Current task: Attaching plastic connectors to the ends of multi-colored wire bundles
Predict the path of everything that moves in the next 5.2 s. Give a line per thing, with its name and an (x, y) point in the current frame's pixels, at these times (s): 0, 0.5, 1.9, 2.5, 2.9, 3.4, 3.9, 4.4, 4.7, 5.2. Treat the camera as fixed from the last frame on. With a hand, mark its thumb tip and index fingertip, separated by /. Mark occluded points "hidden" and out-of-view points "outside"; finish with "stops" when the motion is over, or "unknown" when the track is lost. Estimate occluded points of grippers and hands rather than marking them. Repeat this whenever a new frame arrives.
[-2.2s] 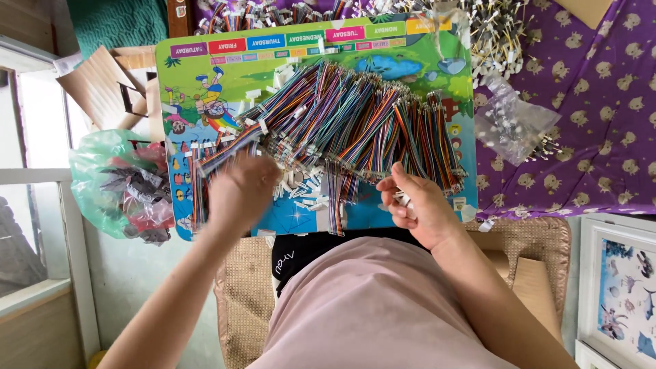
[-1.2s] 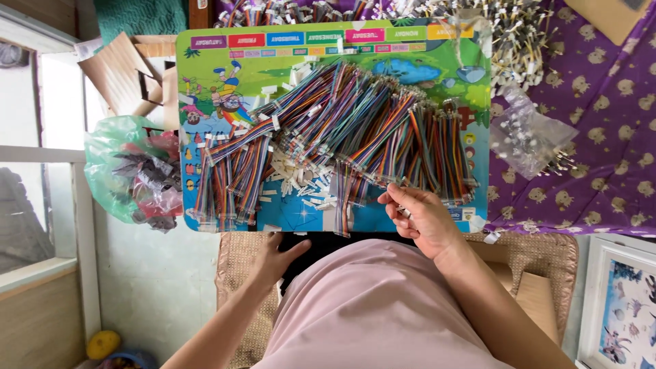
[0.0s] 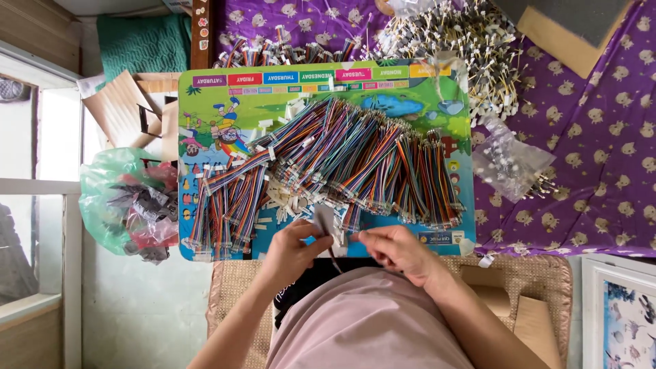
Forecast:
handful of white plastic connectors: hidden hidden hidden hidden (397, 216) (396, 225) hidden hidden hidden (404, 239)
multi-colored wire bundle: (327, 230) (343, 186) (334, 245) (332, 242) (329, 235) (337, 249) (335, 232) (327, 230) (324, 236) (310, 242)
small white plastic connector: hidden hidden hidden hidden hidden (375, 221) (359, 216) (362, 218) (360, 223) (368, 224)
left hand: (331, 241)/(324, 241) (333, 184)/(354, 168) (376, 216)/(375, 226) (364, 212)/(366, 218) (361, 212)/(365, 214) (374, 232)/(376, 238) (356, 227)/(361, 235) (355, 229)/(358, 235) (355, 234)/(359, 234) (357, 240)/(360, 239)
right hand: (361, 233)/(358, 247) (362, 228)/(356, 230) (375, 196)/(369, 206) (370, 199)/(364, 206) (387, 194)/(364, 186) (379, 198)/(364, 187) (365, 221)/(360, 208) (369, 228)/(366, 212) (364, 227)/(356, 214) (377, 227)/(369, 216)

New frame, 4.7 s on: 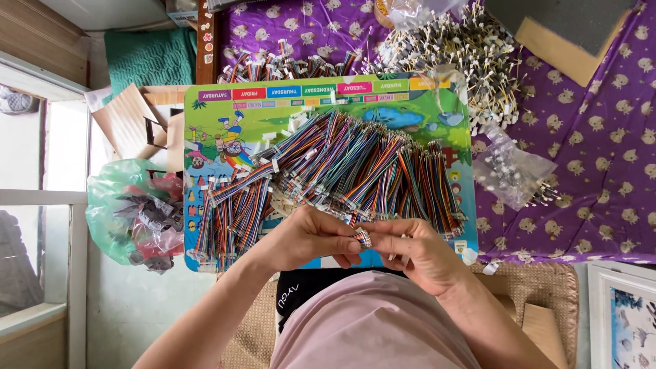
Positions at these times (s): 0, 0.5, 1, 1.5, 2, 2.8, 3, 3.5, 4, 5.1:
handful of white plastic connectors: hidden (408, 254) (410, 253) (413, 241) (413, 236) (411, 238) (410, 239) (403, 238) (395, 233) hidden
multi-colored wire bundle: (328, 251) (316, 258) (319, 256) (323, 250) (326, 250) (339, 245) (334, 249) (337, 249) (339, 234) (261, 200)
left hand: (359, 250)/(363, 249) (361, 256)/(364, 254) (362, 257)/(365, 254) (366, 253)/(363, 253) (368, 245)/(368, 250) (364, 223)/(372, 234) (361, 228)/(370, 235) (363, 236)/(367, 244) (355, 233)/(347, 242) (375, 242)/(353, 212)
right hand: (368, 242)/(359, 229) (380, 242)/(373, 231) (384, 245)/(378, 234) (376, 240)/(372, 232) (374, 238)/(375, 231) (378, 236)/(376, 229) (378, 238)/(375, 231) (368, 238)/(371, 232) (363, 234)/(361, 227) (374, 222)/(366, 232)

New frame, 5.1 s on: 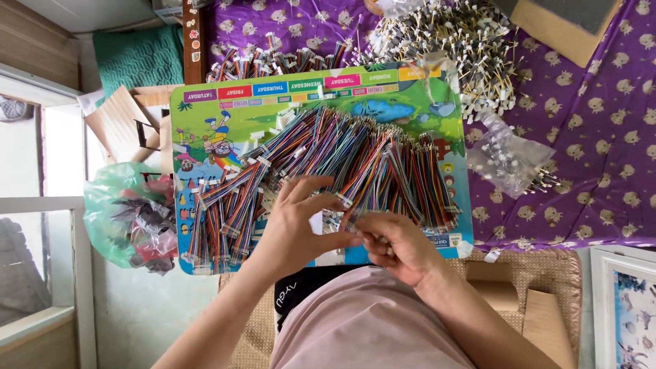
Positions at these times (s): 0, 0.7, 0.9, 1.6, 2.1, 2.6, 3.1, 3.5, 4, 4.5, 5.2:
handful of white plastic connectors: hidden hidden hidden hidden hidden (399, 231) (398, 250) (400, 253) (403, 257) (406, 256) (406, 236)
multi-colored wire bundle: (351, 215) (350, 196) (334, 204) (331, 257) (334, 264) (321, 255) (325, 268) (316, 264) (307, 261) (307, 257) (310, 256)
left hand: (360, 241)/(338, 211) (359, 241)/(369, 240) (352, 241)/(358, 239) (362, 216)/(365, 215) (378, 230)/(373, 243) (356, 221)/(357, 230) (371, 244)/(371, 249) (360, 247)/(361, 253) (357, 256)/(357, 257) (357, 253)/(358, 255) (361, 251)/(360, 255)
right hand: (361, 220)/(354, 230) (357, 244)/(369, 258) (346, 259)/(356, 268) (375, 212)/(380, 242) (372, 202)/(365, 211) (389, 199)/(357, 195) (376, 215)/(367, 210) (373, 237)/(361, 226) (377, 242)/(368, 231) (379, 242)/(369, 234) (371, 240)/(369, 234)

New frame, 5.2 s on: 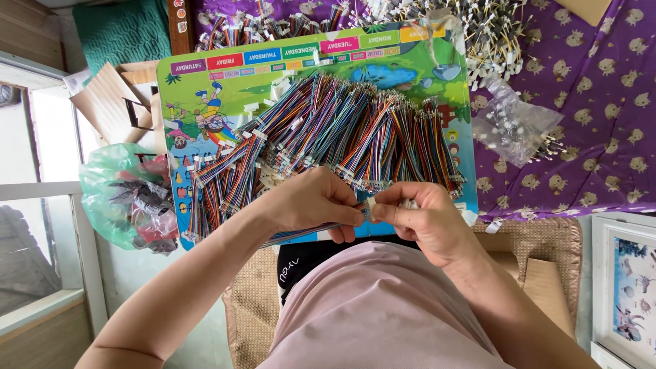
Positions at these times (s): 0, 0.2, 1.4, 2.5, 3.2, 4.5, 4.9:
handful of white plastic connectors: (410, 205) (405, 212) (392, 209) hidden hidden hidden hidden
multi-colored wire bundle: (311, 229) (312, 228) (330, 213) (225, 173) stops
multi-colored wire bundle: hidden hidden hidden hidden (357, 145) (342, 221) (336, 228)
small white plastic connector: (371, 209) (367, 212) (357, 208) hidden hidden hidden hidden
left hand: (363, 222)/(363, 226) (360, 222)/(360, 229) (348, 212)/(340, 232) (379, 185)/(379, 182) (361, 165)/(365, 171) (383, 189)/(382, 192) (374, 197)/(373, 206)
right hand: (373, 211)/(371, 205) (366, 214)/(366, 210) (361, 210)/(359, 204) (423, 183)/(423, 188) (383, 166)/(381, 184) (383, 162)/(375, 175) (385, 170)/(382, 197)

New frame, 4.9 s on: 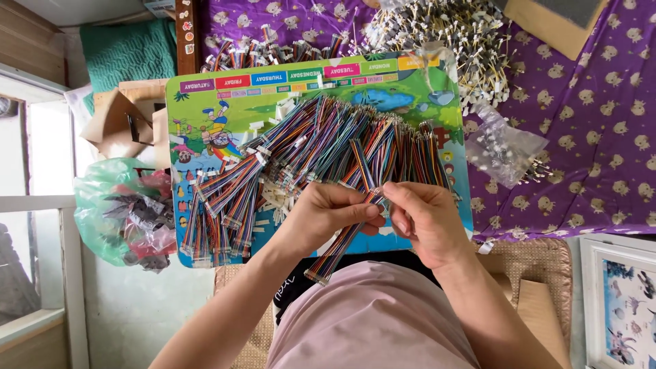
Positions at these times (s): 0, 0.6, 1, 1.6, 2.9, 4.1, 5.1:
handful of white plastic connectors: hidden (404, 236) hidden hidden (422, 248) (408, 229) hidden
multi-colored wire bundle: (343, 241) (344, 251) (337, 253) (330, 255) (321, 245) (326, 240) (340, 222)
left hand: (381, 211)/(381, 219) (372, 217)/(374, 222) (381, 220)/(380, 229) (376, 236)/(377, 242) (369, 243)/(371, 242) (367, 235)/(364, 247) (355, 227)/(347, 241)
right hand: (389, 186)/(386, 212) (383, 189)/(401, 235) (379, 191)/(375, 216) (383, 206)/(376, 204) (390, 234)/(380, 223) (374, 231)/(372, 225) (365, 221)/(363, 216)

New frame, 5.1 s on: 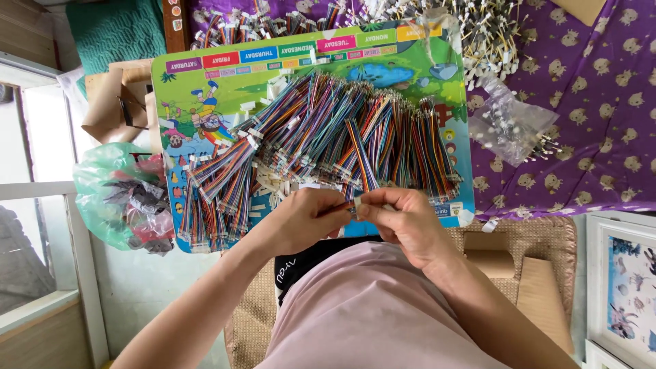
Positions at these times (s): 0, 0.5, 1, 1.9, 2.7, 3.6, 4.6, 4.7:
multi-colored wire bundle: (330, 212) (268, 161) (261, 163) stops
multi-colored wire bundle: (363, 160) (363, 160) (357, 165) (345, 174) (342, 231) (334, 226) (322, 245) (319, 246)
small white plastic connector: (358, 207) (313, 162) (275, 124) stops
left hand: (348, 216)/(340, 231) (291, 155)/(293, 151) (364, 195)/(364, 206) (364, 184)/(365, 193) (382, 194)/(379, 199) (366, 190)/(367, 194) (368, 236)/(367, 242) (366, 239)/(366, 244)
right hand: (360, 209)/(358, 204) (376, 198)/(382, 213) (365, 220)/(371, 232) (363, 234)/(379, 252) (386, 173)/(377, 189) (401, 168)/(375, 161) (377, 223)/(366, 210) (375, 226)/(367, 218)

